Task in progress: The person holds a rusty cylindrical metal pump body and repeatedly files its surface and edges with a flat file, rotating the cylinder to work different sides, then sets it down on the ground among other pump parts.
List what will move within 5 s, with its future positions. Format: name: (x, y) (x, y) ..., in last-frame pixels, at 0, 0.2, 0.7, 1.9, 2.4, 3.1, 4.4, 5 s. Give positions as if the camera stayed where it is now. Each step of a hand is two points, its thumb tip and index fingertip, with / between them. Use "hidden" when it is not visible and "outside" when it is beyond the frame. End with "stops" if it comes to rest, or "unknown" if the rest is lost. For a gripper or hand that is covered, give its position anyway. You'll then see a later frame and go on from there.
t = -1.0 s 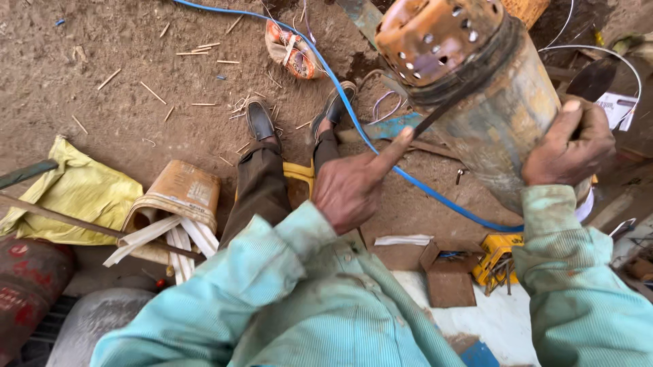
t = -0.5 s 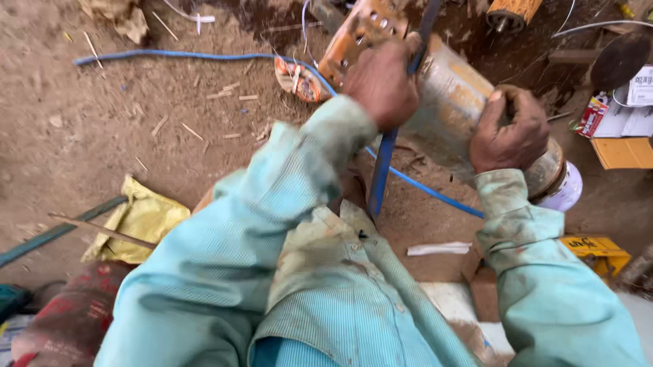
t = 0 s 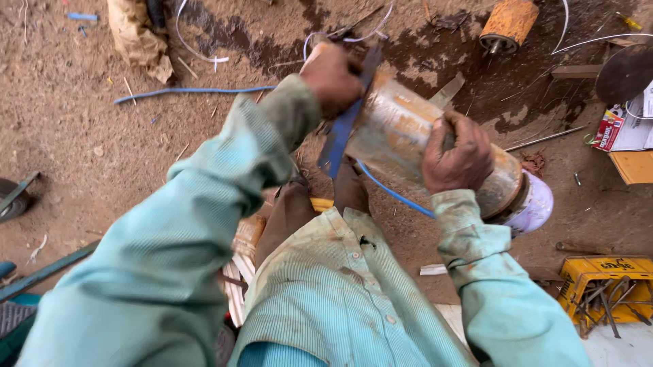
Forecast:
rusty cylindrical pump body: (418, 138) (421, 141) (418, 145) (415, 155) (423, 135) (427, 134) (443, 131) (438, 129)
flat blue metal file blade: (349, 112) (364, 93) (267, 104) (300, 60) (368, 86) (343, 162) (355, 218) (367, 217)
left hand: (372, 72)/(371, 72) (370, 64)/(362, 76) (273, 96)/(271, 73) (301, 90)/(287, 91) (340, 128)/(354, 94) (334, 183)/(346, 156) (347, 185)/(351, 166) (356, 171)/(349, 156)
right hand: (439, 122)/(447, 119) (435, 120)/(445, 117) (529, 200)/(560, 194) (532, 188)/(537, 197) (451, 130)/(460, 120) (477, 127)/(483, 121) (498, 124)/(500, 119) (489, 126)/(496, 119)

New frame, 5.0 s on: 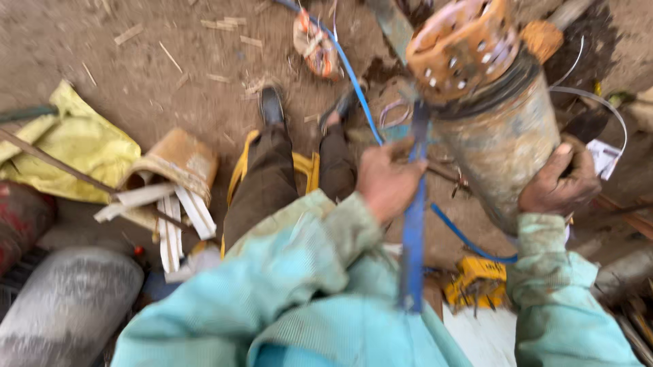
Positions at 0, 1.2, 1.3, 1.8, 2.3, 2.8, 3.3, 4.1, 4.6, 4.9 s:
rusty cylindrical pump body: (498, 133) (473, 137) (472, 135) (469, 153) (470, 138) (485, 136) (503, 147) (450, 120) (467, 89) (481, 98)
flat blue metal file blade: (414, 204) (456, 123) (445, 118) (419, 50) (376, 120) (267, 97) (246, 64) (247, 77) (234, 53) outside
left hand: (425, 152)/(412, 129) (404, 171)/(446, 128) (402, 169)/(440, 126) (479, 39)/(471, 38) (373, 129)/(400, 88) (263, 105)/(292, 61) (241, 85)/(257, 24) (242, 121)/(230, 94) (225, 94)/(223, 71) (219, 41)/(221, 13)
right hand: (563, 151)/(564, 145) (532, 144)/(542, 139) (527, 144)/(539, 139) (511, 141)/(529, 135) (508, 126)/(532, 124) (453, 194)/(447, 198) (531, 192)/(567, 193) (542, 147)/(507, 150) (539, 104)/(499, 99) (481, 112)/(440, 101)

